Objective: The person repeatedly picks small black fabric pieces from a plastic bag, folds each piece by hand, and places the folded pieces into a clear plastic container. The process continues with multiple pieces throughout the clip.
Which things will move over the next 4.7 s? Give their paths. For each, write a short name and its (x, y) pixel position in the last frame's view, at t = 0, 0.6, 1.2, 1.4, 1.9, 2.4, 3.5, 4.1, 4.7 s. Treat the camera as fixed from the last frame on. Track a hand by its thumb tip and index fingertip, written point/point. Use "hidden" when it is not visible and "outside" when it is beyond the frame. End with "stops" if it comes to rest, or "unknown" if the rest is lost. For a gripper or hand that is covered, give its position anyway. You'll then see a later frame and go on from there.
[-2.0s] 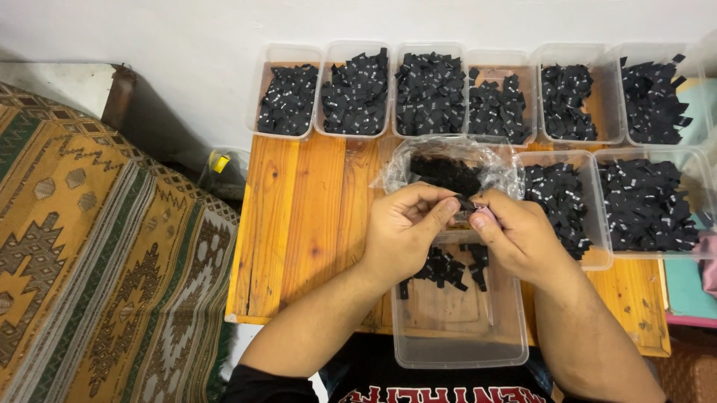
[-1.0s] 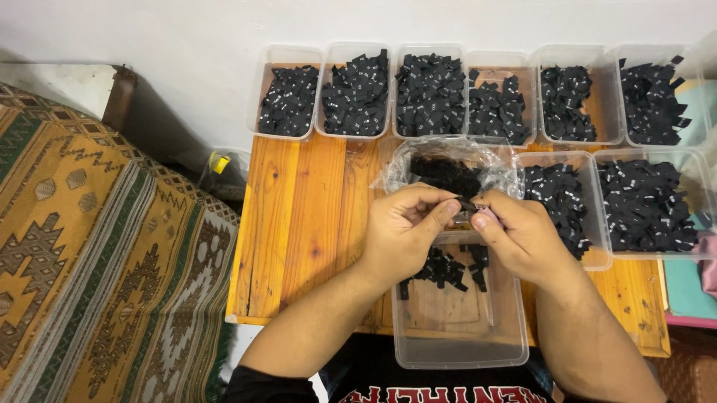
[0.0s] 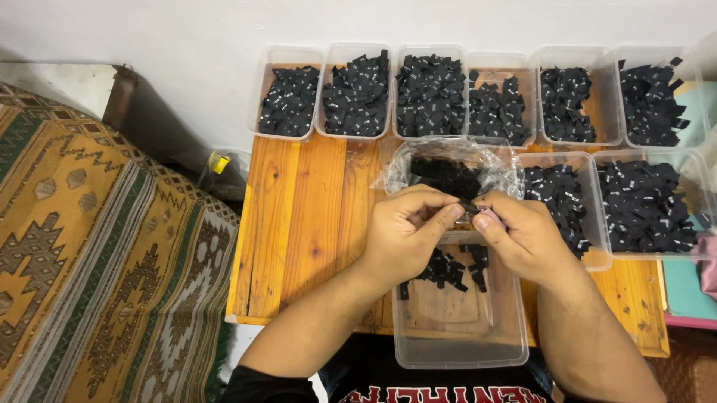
thread snips with pink-wrapped handle: (486, 213) (498, 204) (486, 213) stops
right hand: (475, 210)/(469, 217) (488, 203)/(485, 206) (474, 210)/(469, 217) stops

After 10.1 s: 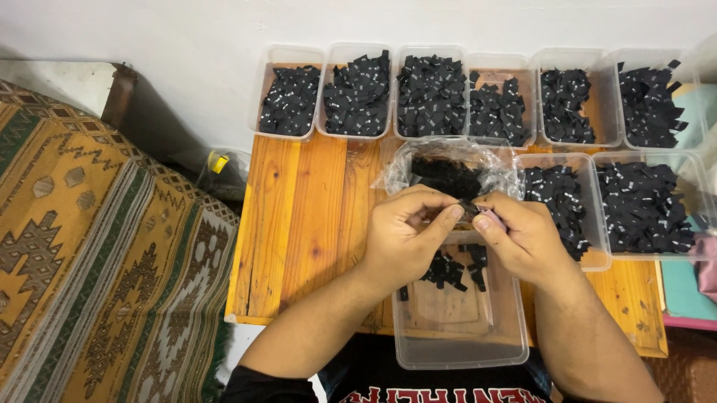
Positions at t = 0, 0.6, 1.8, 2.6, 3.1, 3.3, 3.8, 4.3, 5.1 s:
thread snips with pink-wrapped handle: (487, 214) (488, 215) (499, 209) (521, 199) (685, 201) (699, 204) (683, 205) (520, 204) (523, 207)
small black fabric label: (464, 205) (464, 206) (463, 202) (482, 199) hidden hidden hidden hidden hidden
left hand: (457, 205)/(462, 203) (456, 205)/(461, 204) (456, 203)/(460, 194) (451, 196)/(447, 183) (461, 204)/(450, 215) (454, 208)/(463, 208) (466, 212)/(460, 210) (464, 233)/(462, 235) (420, 269)/(434, 268)
right hand: (476, 212)/(472, 219) (477, 215)/(470, 221) (485, 210)/(481, 211) (482, 197)/(486, 193) (650, 197)/(648, 197) (665, 202)/(660, 208) (658, 196)/(664, 178) (508, 202)/(507, 217) (504, 214)/(510, 202)

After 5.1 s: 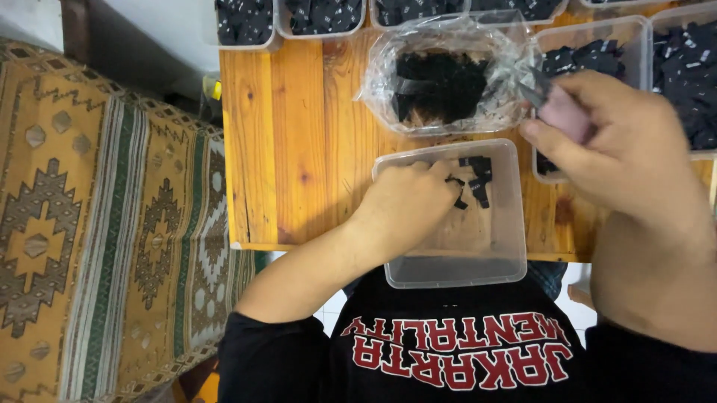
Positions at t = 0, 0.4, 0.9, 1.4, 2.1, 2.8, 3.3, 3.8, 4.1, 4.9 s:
thread snips with pink-wrapped handle: (560, 112) (488, 108) (517, 110) (533, 116) (567, 106) outside (692, 66) (683, 81) (660, 90) (521, 167)
small black fabric label: hidden hidden hidden (472, 124) (488, 108) hidden hidden hidden hidden hidden
left hand: (427, 197)/(444, 195) (420, 195)/(422, 201) (447, 195)/(443, 194) (465, 138)/(469, 127) (468, 128)/(466, 97) (450, 186)/(445, 197) (411, 196)/(418, 209) (415, 199)/(425, 215) (424, 195)/(436, 202) (460, 181)/(470, 152)
right hand: (532, 125)/(542, 107) (480, 114)/(457, 107) (479, 119)/(470, 119) (478, 120)/(483, 111) (507, 106)/(512, 98) outside (650, 36)/(648, 20) (638, 51)/(638, 36) (605, 60)/(607, 45) (484, 186)/(481, 170)

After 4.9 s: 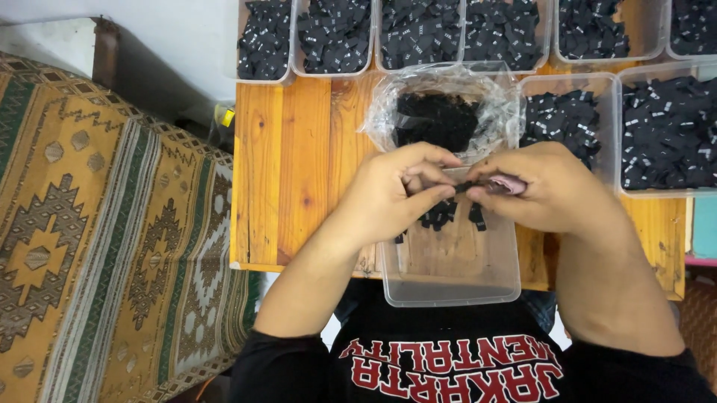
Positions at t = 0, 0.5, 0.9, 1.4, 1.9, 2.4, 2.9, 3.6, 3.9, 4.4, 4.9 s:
thread snips with pink-wrapped handle: (504, 184) (520, 164) (524, 159) (539, 147) (528, 157) (540, 153) (542, 152) (510, 155) (498, 156) (491, 155) (489, 154)
small black fabric label: (463, 186) (469, 159) (481, 154) (483, 137) (471, 139) (481, 142) (483, 146) (466, 136) stops
left hand: (451, 191)/(459, 166) (461, 182)/(464, 137) (478, 160)/(479, 158) (482, 161)/(482, 133) (469, 143)/(462, 133) (476, 150)/(482, 143) (478, 154)/(478, 134) (462, 143)/(464, 138) stops
right hand: (473, 199)/(470, 186) (487, 160)/(486, 161) (490, 154)/(490, 155) (500, 140)/(497, 145) (489, 147)/(486, 142) (497, 147)/(499, 129) (492, 150)/(494, 148) (497, 159)/(483, 143) (487, 161)/(483, 160) (486, 163)/(477, 157) (486, 161)/(477, 156)

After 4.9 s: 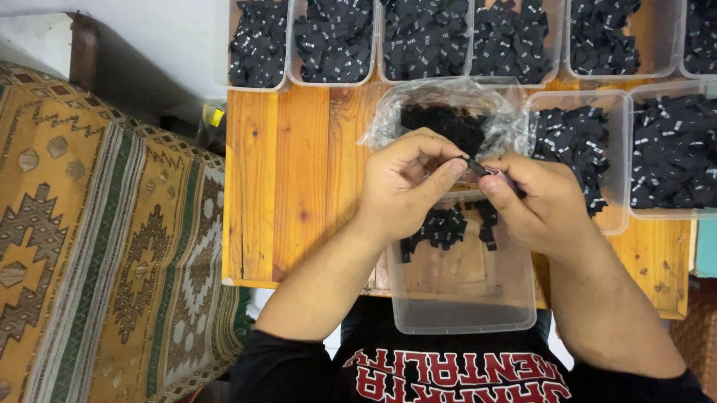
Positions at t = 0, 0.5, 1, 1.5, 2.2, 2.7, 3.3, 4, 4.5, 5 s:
thread snips with pink-wrapped handle: (488, 171) (492, 171) (493, 173) (493, 173) (494, 171) (498, 174) (495, 172) (495, 170) (531, 175) (580, 143)
small black fabric label: (465, 158) (464, 158) (466, 160) (469, 158) (464, 160) (474, 164) (467, 160) (471, 164) (486, 168) (518, 153)
left hand: (461, 164)/(460, 160) (460, 163)/(459, 161) (463, 167)/(463, 162) (465, 161)/(467, 154) (458, 167)/(463, 161) (470, 168)/(471, 165) (462, 164)/(463, 162) (465, 167)/(468, 169) (484, 173)/(486, 140) (486, 200)/(499, 193)
right hand: (485, 179)/(476, 172) (489, 177)/(478, 176) (489, 176)/(480, 178) (488, 169)/(482, 181) (491, 176)/(479, 172) (490, 179)/(482, 175) (488, 175)/(479, 170) (487, 173)/(483, 178) (493, 175)/(495, 158) (535, 144)/(537, 141)

